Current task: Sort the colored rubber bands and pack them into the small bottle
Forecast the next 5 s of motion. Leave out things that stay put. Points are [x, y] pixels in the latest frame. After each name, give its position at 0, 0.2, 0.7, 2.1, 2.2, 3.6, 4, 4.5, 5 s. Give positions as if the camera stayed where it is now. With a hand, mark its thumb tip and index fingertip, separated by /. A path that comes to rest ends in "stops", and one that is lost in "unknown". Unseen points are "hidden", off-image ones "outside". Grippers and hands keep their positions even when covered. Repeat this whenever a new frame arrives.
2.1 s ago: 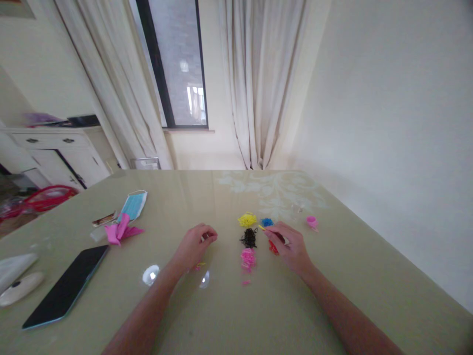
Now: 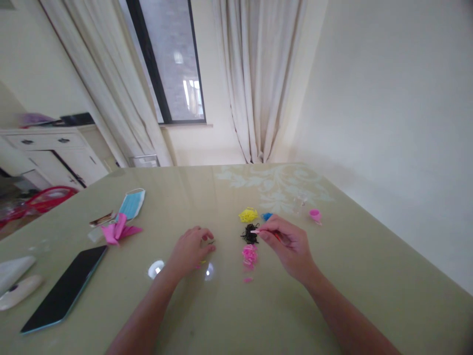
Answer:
black rubber band: hidden hidden [216, 234] [238, 243] [238, 244] [253, 231] [254, 224] [252, 228] [251, 228]
left hand: [211, 246]/[211, 242] [212, 244]/[213, 248] [215, 235]/[215, 239] [234, 243]/[234, 242] [234, 244]/[234, 243] [189, 250]/[200, 241] [197, 239]/[201, 242] [198, 241]/[206, 241] [199, 238]/[207, 239]
right hand: [261, 231]/[256, 235] [263, 231]/[259, 233] [262, 234]/[258, 235] [244, 246]/[241, 244] [245, 245]/[241, 246] [254, 230]/[253, 233] [260, 224]/[256, 226] [256, 228]/[252, 230] [257, 230]/[251, 229]

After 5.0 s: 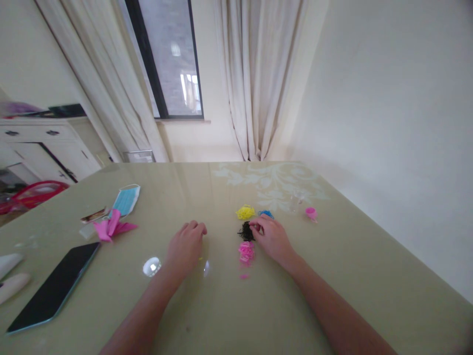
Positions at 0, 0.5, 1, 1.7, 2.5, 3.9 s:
yellow rubber band: hidden [223, 237] [232, 241] [250, 239] [252, 213] hidden
yellow rubber band: hidden hidden hidden hidden [224, 231] [247, 228]
left hand: [196, 235]/[204, 236] [225, 231]/[225, 229] [232, 236]/[231, 238] [230, 230]/[227, 238] [223, 222]/[221, 230] [200, 251]/[200, 245]
right hand: [254, 227]/[248, 226] [236, 239]/[236, 234] [231, 247]/[233, 245] [253, 241]/[247, 241] [255, 212]/[254, 216] [254, 226]/[251, 232]

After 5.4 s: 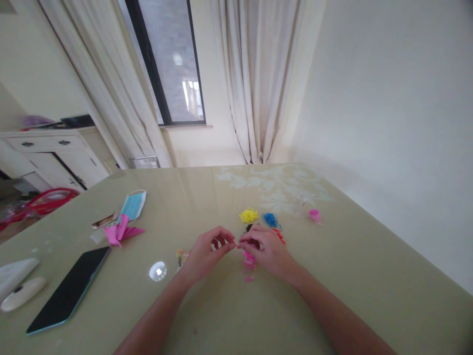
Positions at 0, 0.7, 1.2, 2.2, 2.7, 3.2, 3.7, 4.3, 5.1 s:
red rubber band: [236, 246] [238, 244] [238, 244] [278, 224] [279, 230] [279, 230] hidden hidden hidden
yellow rubber band: hidden hidden hidden hidden hidden hidden [238, 246] [248, 239] [245, 240]
left hand: [235, 242]/[233, 241] [236, 245]/[235, 243] [238, 246]/[236, 244] [206, 259]/[206, 259] [213, 239]/[214, 246] [222, 235]/[221, 239] [237, 247]/[235, 247] [205, 238]/[205, 237] [189, 261]/[198, 243]
right hand: [239, 243]/[239, 244] [241, 245]/[241, 250] [243, 245]/[241, 250] [281, 226]/[276, 225] [285, 229]/[286, 239] [284, 227]/[284, 236] [242, 251]/[240, 248] [256, 238]/[254, 242] [253, 239]/[252, 243]

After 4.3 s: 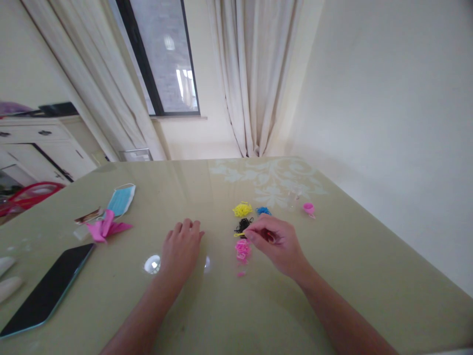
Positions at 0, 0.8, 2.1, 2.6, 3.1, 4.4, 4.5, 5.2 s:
yellow rubber band: [239, 235] [237, 236] [235, 236] [235, 237] [235, 238] [244, 206] hidden hidden
left hand: [198, 233]/[197, 232] [181, 257]/[190, 238] [182, 255]/[191, 236] [181, 256]/[195, 236] [183, 252]/[194, 236] [212, 223]/[215, 224] [216, 223]/[218, 224] [229, 235]/[226, 234]
right hand: [248, 233]/[247, 237] [245, 234]/[244, 239] [243, 234]/[243, 239] [242, 235]/[241, 239] [242, 237]/[241, 240] [248, 203]/[245, 208] [252, 205]/[248, 209] [233, 237]/[231, 235]

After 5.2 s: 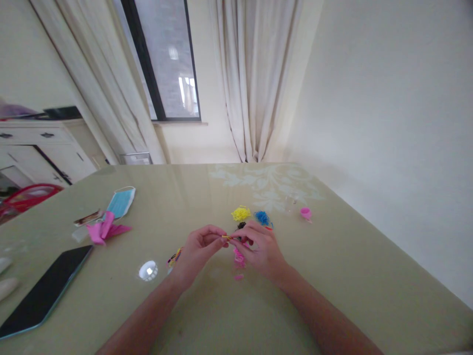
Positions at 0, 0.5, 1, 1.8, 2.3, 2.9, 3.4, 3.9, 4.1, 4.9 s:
yellow rubber band: [227, 238] [248, 223] [251, 215] [247, 213] hidden hidden hidden hidden hidden hidden
red rubber band: hidden hidden hidden hidden [226, 239] [245, 225] [268, 225] [270, 229] hidden hidden
left hand: [227, 238]/[225, 237] [191, 243]/[187, 238] [187, 253]/[188, 251] [200, 230]/[201, 232] [224, 237]/[223, 238] [201, 236]/[201, 230] [196, 237]/[197, 240] [198, 233]/[199, 235] stops
right hand: [231, 240]/[229, 239] [254, 223]/[252, 224] [258, 218]/[256, 218] [253, 212]/[251, 216] [230, 244]/[230, 238] [251, 225]/[249, 225] [270, 222]/[269, 225] [270, 226]/[271, 229] [267, 221]/[266, 223] [248, 231]/[246, 231]

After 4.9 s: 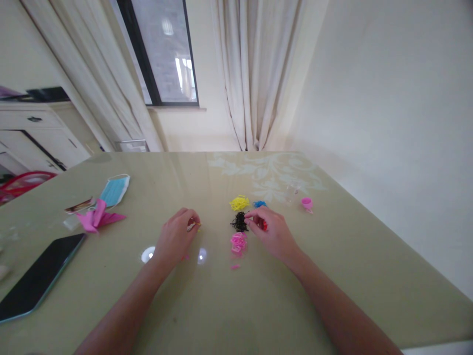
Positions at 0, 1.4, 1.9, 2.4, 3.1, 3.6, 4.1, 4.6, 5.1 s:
yellow rubber band: hidden [231, 233] [259, 215] [245, 201] hidden hidden hidden hidden hidden
black rubber band: hidden hidden hidden hidden hidden [231, 223] [230, 232] [251, 208] [244, 216]
left hand: [197, 223]/[197, 226] [226, 234]/[226, 231] [199, 226]/[201, 225] [200, 220]/[204, 219] [208, 222]/[210, 225] [221, 230]/[225, 228] [228, 237]/[231, 231] [209, 228]/[213, 231] [210, 224]/[212, 227]
right hand: [247, 220]/[244, 220] [237, 234]/[234, 235] [263, 216]/[263, 214] [249, 202]/[247, 202] [251, 212]/[248, 212] [234, 228]/[232, 226] [232, 234]/[228, 235] [257, 208]/[256, 208] [247, 216]/[245, 215]

